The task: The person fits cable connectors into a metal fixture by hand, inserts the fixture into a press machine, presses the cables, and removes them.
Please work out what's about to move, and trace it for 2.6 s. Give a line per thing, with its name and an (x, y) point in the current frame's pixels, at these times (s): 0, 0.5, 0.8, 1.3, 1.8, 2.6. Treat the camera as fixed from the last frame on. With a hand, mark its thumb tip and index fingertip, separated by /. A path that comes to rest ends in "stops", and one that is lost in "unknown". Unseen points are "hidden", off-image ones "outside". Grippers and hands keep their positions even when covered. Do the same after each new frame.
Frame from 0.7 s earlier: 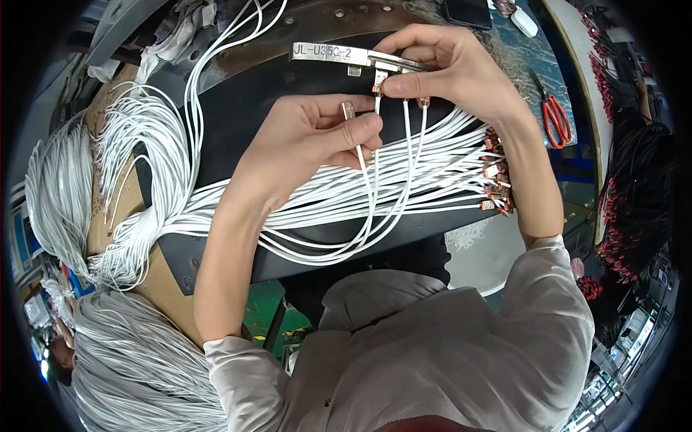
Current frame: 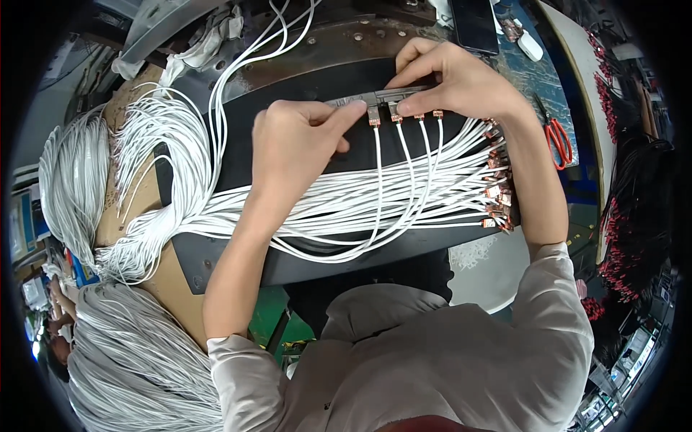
metal fixture bar: (383, 97) (392, 87) (392, 87) (392, 87) (387, 83) hidden
bunch of four white cables: (394, 212) (400, 199) (400, 199) (400, 199) (419, 196) (297, 132)
bunch of four white cables: (222, 84) (223, 95) (214, 97) hidden hidden hidden
left hand: (352, 113)/(343, 122) (318, 20)/outside (319, 48)/(305, 48) (328, 113)/(317, 81) (422, 137)/(406, 107) (324, 26)/(311, 31)
right hand: (401, 101)/(388, 75) outside outside (438, 43)/(431, 33) (439, 84)/(423, 71) outside

